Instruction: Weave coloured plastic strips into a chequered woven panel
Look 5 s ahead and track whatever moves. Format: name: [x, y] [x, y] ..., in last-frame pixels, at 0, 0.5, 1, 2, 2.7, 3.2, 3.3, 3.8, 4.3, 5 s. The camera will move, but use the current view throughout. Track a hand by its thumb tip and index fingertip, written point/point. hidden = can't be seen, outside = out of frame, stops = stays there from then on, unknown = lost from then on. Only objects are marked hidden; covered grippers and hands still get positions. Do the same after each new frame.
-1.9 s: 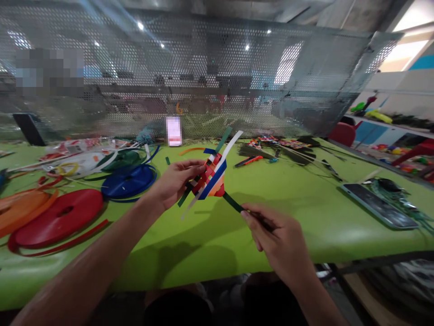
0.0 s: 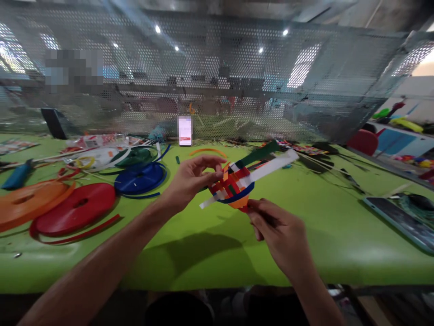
multicoloured woven panel: [233, 185] [242, 201] [236, 213] [242, 217] [237, 192] [236, 181] stops
dark green plastic strip: [254, 211] [261, 206] [282, 221] [316, 219] [299, 208] [296, 195] [280, 187] [261, 182] stops
left hand: [224, 173]/[224, 163] [230, 190]/[239, 176] [229, 203]/[235, 207] [228, 207]/[234, 214] [237, 190]/[233, 188] [231, 179]/[228, 179] [229, 182]/[225, 183] [239, 189]/[231, 183] [246, 204]/[239, 189] [247, 203]/[239, 189]
right hand: [248, 210]/[241, 205] [260, 210]/[250, 205] [260, 217]/[247, 212] [293, 217]/[284, 217] [294, 211]/[282, 207] [277, 199]/[266, 199] [260, 196]/[254, 199] [239, 190]/[249, 198] [238, 193]/[242, 199] [239, 191]/[242, 193]

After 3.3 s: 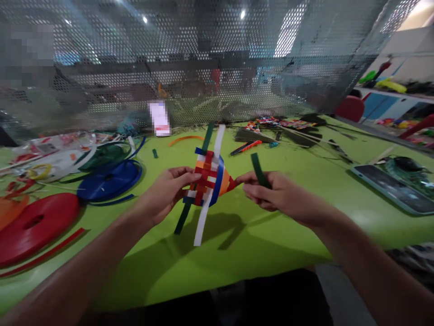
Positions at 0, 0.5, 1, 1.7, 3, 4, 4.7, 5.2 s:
dark green plastic strip: [261, 175] [240, 171] [237, 174] [238, 173] [243, 169] [251, 167] [237, 179] [258, 162]
left hand: [205, 176]/[201, 178] [216, 183]/[209, 176] [224, 199]/[218, 181] [226, 198]/[217, 183] [223, 199]/[217, 187] [221, 190]/[216, 183] [222, 189]/[216, 177] [223, 199]/[217, 182]
right hand: [239, 189]/[235, 191] [216, 185]/[230, 190] [216, 187]/[222, 192] [216, 186]/[222, 186] [226, 178]/[226, 182] [228, 183]/[227, 181] [213, 197]/[222, 200] [227, 172]/[231, 176]

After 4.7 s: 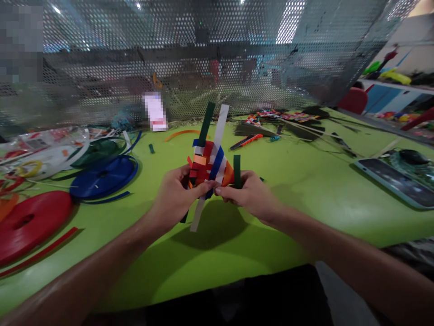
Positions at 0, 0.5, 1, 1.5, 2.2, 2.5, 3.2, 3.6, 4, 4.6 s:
multicoloured woven panel: [211, 167] [214, 171] [216, 172] [215, 172] [216, 176] [219, 179] [219, 181] stops
dark green plastic strip: [237, 175] [260, 156] [264, 157] [259, 156] [257, 149] [253, 154] [258, 157] [256, 158] [258, 160] [254, 158]
left hand: [222, 185]/[215, 173] [223, 195]/[216, 177] [221, 195]/[216, 181] [221, 196]/[217, 181] [221, 197]/[216, 184] [221, 200]/[219, 188] [225, 202]/[223, 188] [224, 197]/[222, 188] stops
right hand: [212, 193]/[222, 196] [227, 167]/[231, 171] [233, 171]/[238, 174] [232, 170]/[233, 166] [230, 162]/[233, 171] [224, 166]/[234, 176] [228, 169]/[245, 180] [229, 171]/[233, 178] [231, 175]/[236, 182] [229, 170]/[230, 176]

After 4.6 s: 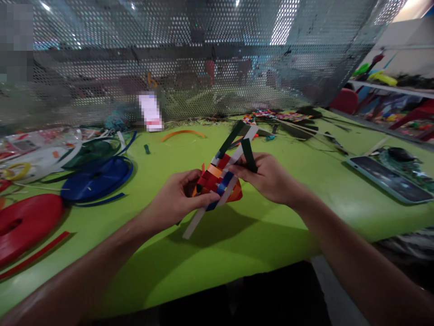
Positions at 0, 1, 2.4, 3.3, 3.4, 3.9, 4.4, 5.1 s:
multicoloured woven panel: [219, 181] [217, 181] [211, 172] [211, 174] [211, 174] [208, 174] stops
dark green plastic strip: [250, 158] [249, 156] [244, 192] [241, 189] [241, 191] [236, 189] [247, 176] [238, 176]
left hand: [221, 197]/[216, 189] [218, 204]/[214, 190] [215, 197]/[210, 184] [216, 199]/[212, 185] [215, 199]/[211, 188] [214, 201]/[211, 187] [215, 203]/[212, 187] [220, 206]/[215, 190]
right hand: [225, 170]/[226, 176] [222, 176]/[223, 179] [244, 192]/[246, 204] [240, 193]/[235, 199] [241, 195]/[237, 201] [234, 197]/[233, 206] [227, 194]/[231, 205] [224, 193]/[226, 207]

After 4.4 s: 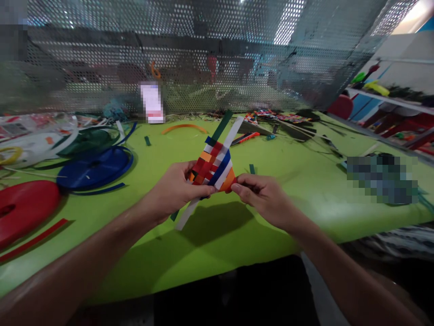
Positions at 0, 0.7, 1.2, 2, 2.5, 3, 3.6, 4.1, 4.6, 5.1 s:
dark green plastic strip: [252, 170] [242, 169] [242, 178] [244, 172] [243, 171] [254, 192] [253, 189] [240, 194] [241, 188] [237, 190]
left hand: [219, 195]/[216, 180] [224, 198]/[219, 182] [224, 198]/[212, 191] [224, 195]/[215, 188] [226, 200]/[218, 185] [227, 200]/[218, 189] [224, 198]/[219, 184] [221, 188]/[210, 183] [221, 193]/[219, 183] [222, 189]/[219, 181]
right hand: [232, 187]/[234, 198] [229, 185]/[229, 199] [234, 198]/[235, 211] [233, 194]/[231, 205] [229, 196]/[235, 205] [230, 196]/[235, 206] [234, 187]/[237, 202] [236, 190]/[238, 190] [235, 192]/[230, 190] [232, 189]/[230, 173]

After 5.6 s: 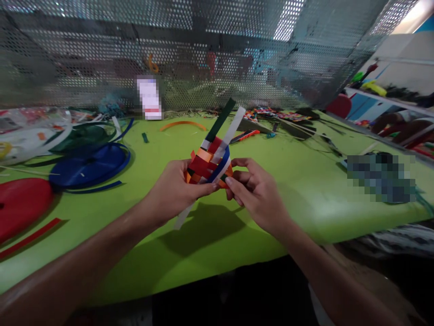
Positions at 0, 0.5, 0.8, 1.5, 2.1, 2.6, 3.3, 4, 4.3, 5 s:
multicoloured woven panel: [209, 164] [211, 164] [212, 164] [212, 167] [213, 166] [213, 163] [214, 167] [212, 165] [212, 167] [214, 172]
dark green plastic strip: [236, 184] [261, 167] [263, 168] [275, 175] [271, 172] [271, 170] [287, 182] [238, 184] hidden hidden
left hand: [228, 190]/[222, 181] [229, 190]/[224, 176] [231, 191]/[225, 177] [230, 194]/[226, 182] [227, 192]/[226, 181] [227, 192]/[225, 180] [230, 196]/[226, 180] [229, 192]/[222, 177] [230, 192]/[224, 178] [226, 178]/[214, 187]
right hand: [225, 179]/[229, 169] [223, 177]/[226, 180] [224, 179]/[225, 184] [226, 180]/[228, 182] [226, 179]/[228, 185] [229, 178]/[231, 179] [226, 185]/[232, 168] [233, 185]/[240, 178] [229, 180]/[237, 169] [226, 180]/[229, 168]

